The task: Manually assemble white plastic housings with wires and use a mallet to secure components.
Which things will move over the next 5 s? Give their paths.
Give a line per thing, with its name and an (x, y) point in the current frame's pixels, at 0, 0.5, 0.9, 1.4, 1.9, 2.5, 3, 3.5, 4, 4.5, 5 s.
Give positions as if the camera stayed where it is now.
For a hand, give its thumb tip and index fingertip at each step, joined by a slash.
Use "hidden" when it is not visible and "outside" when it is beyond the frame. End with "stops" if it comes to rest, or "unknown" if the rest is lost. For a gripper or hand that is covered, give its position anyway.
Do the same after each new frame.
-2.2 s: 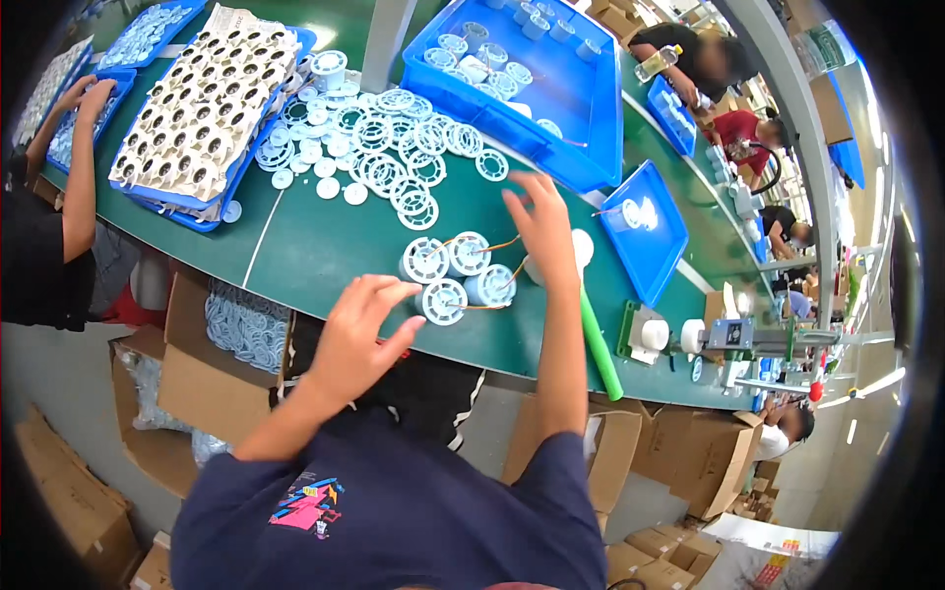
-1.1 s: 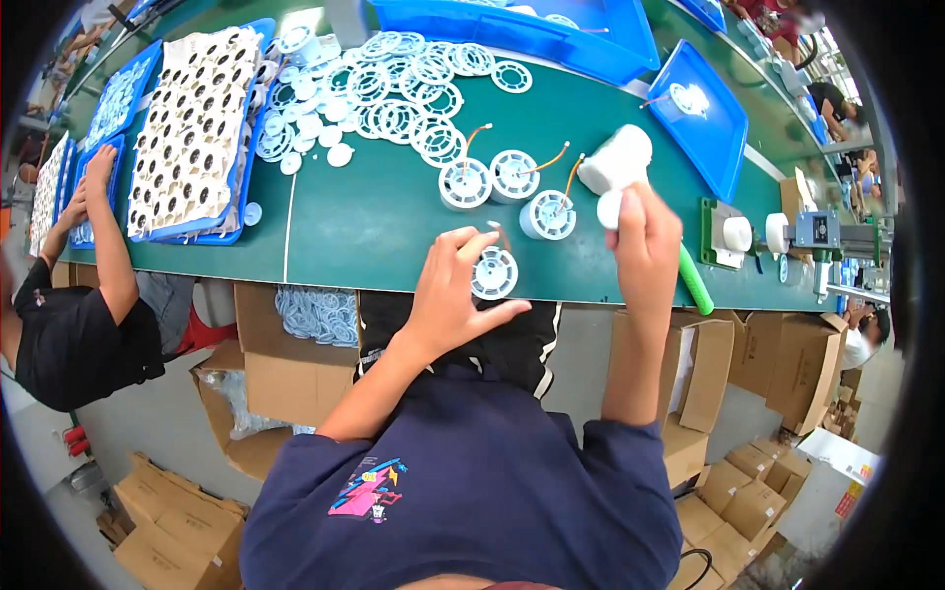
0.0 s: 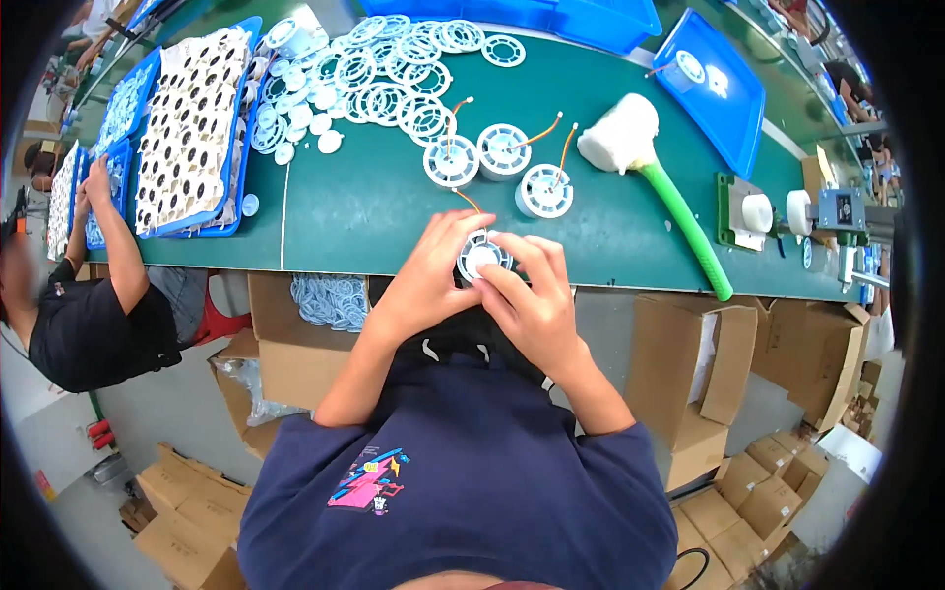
white plastic housing with wire: (484, 258) (487, 255) (484, 241) (483, 244) (479, 246) (491, 250) (488, 247) (487, 247) (565, 265) (604, 239) (627, 229)
white mallet with green handle: (654, 177) (654, 177) (654, 177) (654, 177) (654, 177) (654, 177) (654, 177) (654, 177) (654, 177) (660, 190) (712, 301)
small white plastic disc: (481, 261) (480, 259) (481, 248) (483, 248) (480, 249) (481, 250) (479, 244) (479, 244) (564, 264) (609, 239) (634, 229)
pale blue slotted ring: (502, 50) (498, 51) (530, 66) (607, 229) (595, 227) (484, 247) (484, 244) (485, 245) (566, 265) (608, 239) (632, 229)
left hand: (479, 282)/(493, 216) (509, 282)/(492, 224) (508, 262)/(479, 212) (501, 268)/(479, 214) (498, 274)/(472, 215) (494, 279)/(481, 215) (492, 275)/(480, 214) (513, 272)/(477, 212) (574, 295)/(563, 231) (611, 271)/(611, 209) (628, 264)/(642, 198)
right hand: (482, 285)/(484, 265) (500, 75)/(501, 59) (534, 81)/(528, 61) (615, 237)/(625, 216) (586, 247)/(614, 219) (494, 279)/(504, 230) (484, 274)/(498, 224) (484, 273)/(495, 218) (626, 173)/(643, 146) (652, 192)/(672, 165) (691, 294)/(694, 287)

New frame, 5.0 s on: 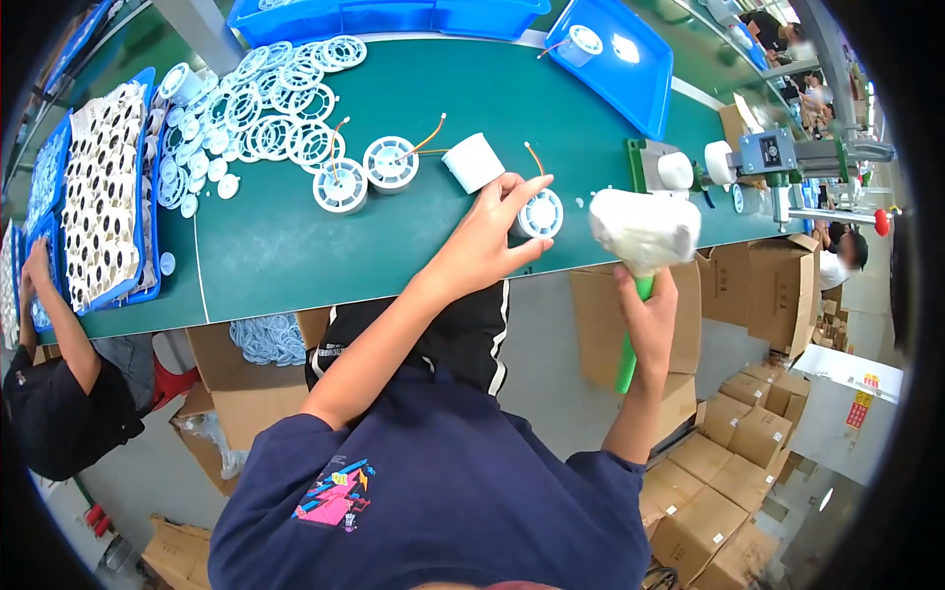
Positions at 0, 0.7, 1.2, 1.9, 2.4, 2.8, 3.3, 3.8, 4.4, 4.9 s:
white plastic housing with wire: (537, 214) (546, 214) (540, 216) (542, 221) (534, 224) (533, 226) (657, 78) (628, 84) stops
white plastic housing with wire: (472, 162) (472, 162) (472, 162) (472, 162) (472, 162) (472, 162) (472, 162) (506, 216) (510, 214) (514, 212)
white mallet with green handle: (642, 268) (638, 268) (640, 259) (659, 236) (619, 181) (587, 165) stops
pale blue slotted ring: (542, 214) (548, 214) (542, 216) (544, 220) (537, 224) (536, 227) (661, 77) (636, 80) stops
left hand: (546, 248)/(550, 180) (547, 242)/(542, 175) (541, 237)/(538, 173) (544, 248)/(534, 171) (536, 252)/(526, 185) (517, 250)/(515, 206) (516, 168)/(472, 112) (513, 242)/(506, 210) (521, 243)/(518, 201) (512, 239)/(507, 190)
right hand: (619, 264)/(622, 257) (620, 267)/(627, 258) (623, 257)/(631, 244) (625, 236)/(630, 220) (600, 192)/(605, 169) (530, 211)/(549, 184) (625, 77)/(651, 62) (514, 60)/(514, 47) (227, 197)/(226, 146) (230, 179)/(228, 169)

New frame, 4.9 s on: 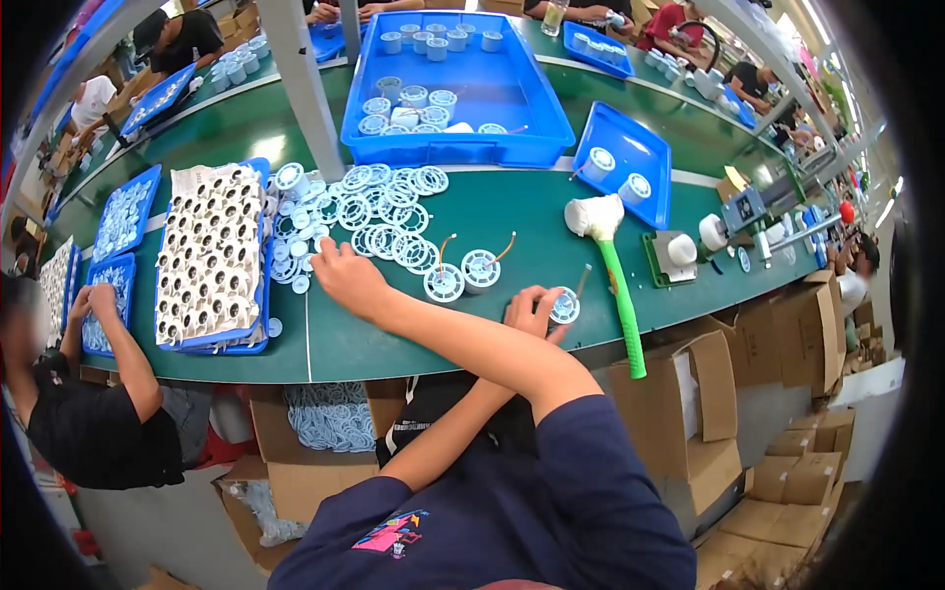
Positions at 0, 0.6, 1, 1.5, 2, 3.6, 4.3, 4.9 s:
white plastic housing with wire: (444, 283) (444, 283) (444, 283) (444, 283) (442, 286) (443, 286) (443, 286) (411, 324)
bunch of small white discs: (316, 258) (352, 280) (559, 309) (599, 325) (481, 312) (498, 296) (499, 294) (478, 308)
left hand: (562, 326)/(556, 287) (558, 329)/(564, 295) (554, 337)/(554, 291) (562, 324)/(547, 277) (432, 268)/(421, 255) (490, 251)/(483, 249) (468, 310)/(424, 270) (428, 339)/(398, 305)
right hand: (328, 272)/(327, 263) (331, 251)/(328, 261) (548, 292)/(530, 286) (598, 318)/(593, 306) (457, 310)/(451, 290) (472, 299)/(464, 271) (501, 305)/(493, 279) (480, 311)/(480, 292)

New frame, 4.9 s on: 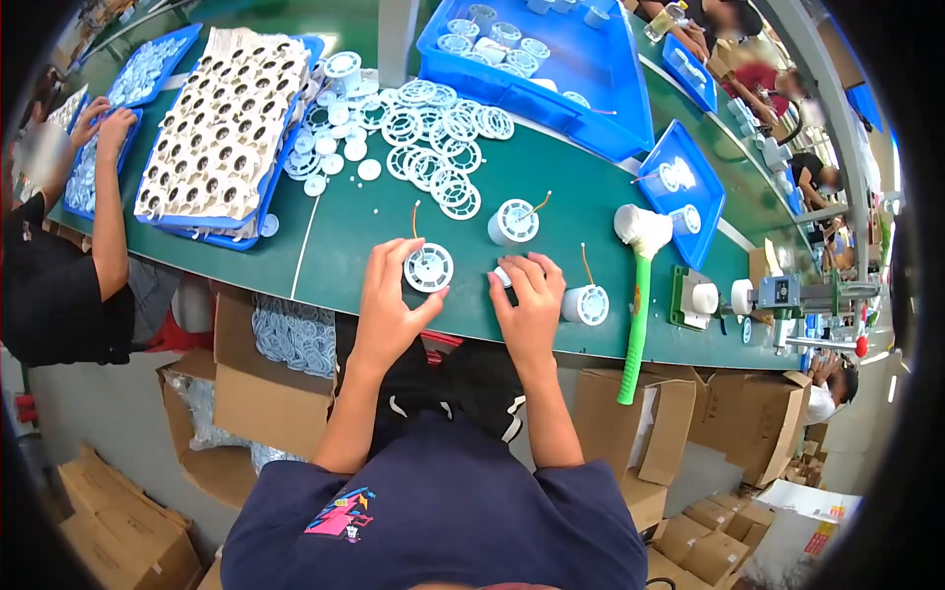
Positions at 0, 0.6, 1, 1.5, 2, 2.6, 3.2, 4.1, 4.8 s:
white plastic housing with wire: (428, 268) (426, 267) (427, 268) (436, 268) (431, 270) (425, 272) (436, 285) stops
bunch of small white discs: (505, 277) (534, 276) stops
small white plastic disc: (502, 276) (429, 267) (421, 273) (432, 274) (431, 275) (420, 275) (432, 288) (443, 289) (440, 290)
pale blue slotted ring: hidden hidden (461, 201) (449, 186) (439, 174) (467, 220) (493, 285) (445, 295) (438, 290)
left hand: (437, 290)/(419, 242) (440, 291)/(421, 242) (447, 293)/(417, 244) (453, 288)/(434, 243) (447, 287)/(441, 252) (444, 293)/(418, 242) (446, 308)/(431, 254) (446, 318)/(428, 252) (442, 315)/(423, 251)
right hand: (499, 278)/(507, 260) (430, 286)/(438, 270) (521, 296)/(528, 283) (428, 191)/(443, 162) (421, 190)/(442, 157) (457, 247)/(476, 195) (480, 310)/(506, 265) (444, 324)/(453, 272) (439, 317)/(451, 267)

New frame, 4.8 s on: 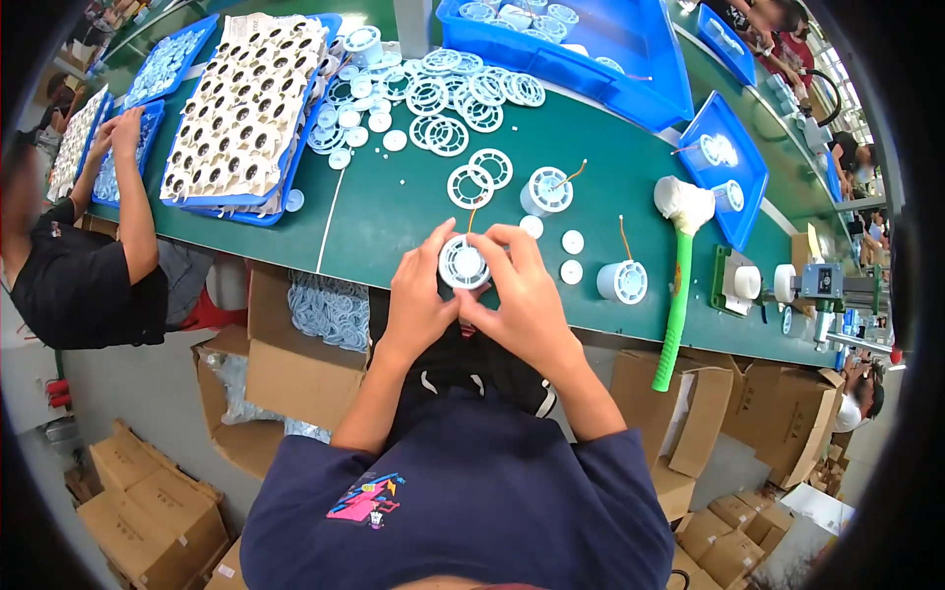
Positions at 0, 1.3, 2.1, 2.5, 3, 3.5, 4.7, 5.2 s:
white plastic housing with wire: (464, 263) (633, 338) (636, 280) (640, 282) (635, 283) (636, 286) (738, 163) (728, 172)
white mallet with green handle: (684, 255) (682, 253) (690, 344) (712, 358) (716, 337) (717, 316) (679, 264) (679, 264)
small white plastic disc: (467, 263) (631, 335) (637, 279) (640, 282) (636, 283) (634, 287) hidden hidden
pale blue slotted ring: (465, 263) (633, 336) (638, 279) (641, 282) (637, 283) (636, 287) (739, 162) (728, 172)
left hand: (471, 288)/(449, 222) (624, 356)/(640, 308) (633, 309)/(645, 246) (634, 308)/(646, 247) (626, 301)/(638, 241) (620, 295)/(640, 245) (608, 268)/(602, 214) (607, 304)/(625, 253)
right hand: (466, 291)/(476, 237) (666, 250)/(689, 243) (680, 354)/(689, 343) (686, 349)/(694, 347) (691, 334)/(701, 330) (693, 321)/(707, 308) (723, 155)/(746, 146) (702, 166)/(720, 151)

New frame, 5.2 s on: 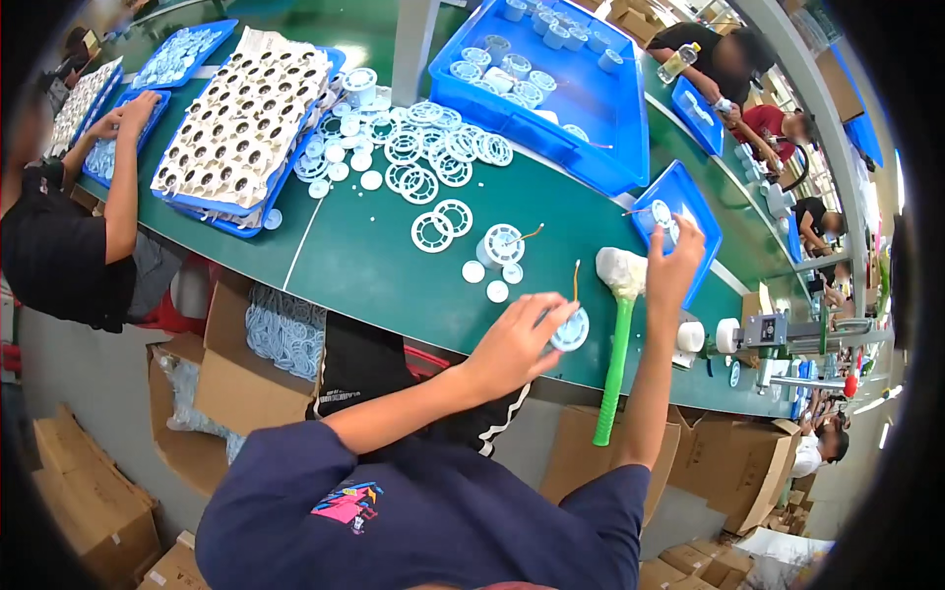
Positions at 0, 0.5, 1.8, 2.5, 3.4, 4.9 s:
white plastic housing with wire: (567, 327) (383, 291) (386, 297) (512, 332) (513, 333) (556, 319)
white mallet with green handle: (622, 319) (622, 319) (622, 319) (622, 319) (622, 319) (643, 314)
pale blue slotted ring: (452, 218) (452, 218) (513, 285) (573, 339) (514, 335) (559, 319)
small white plastic disc: (371, 180) (370, 179) (384, 299) (509, 336) (513, 335) (559, 319)
left hand: (550, 349)/(568, 302) (401, 316)/(379, 264) (412, 321)/(388, 272) (516, 357)/(518, 310) (513, 354)/(508, 302) (564, 346)/(564, 299)
right hand: (652, 227)/(671, 213) (375, 198)/(379, 180) (530, 294)/(530, 297) (577, 346)/(582, 317) (495, 350)/(528, 315) (638, 339)/(647, 327)

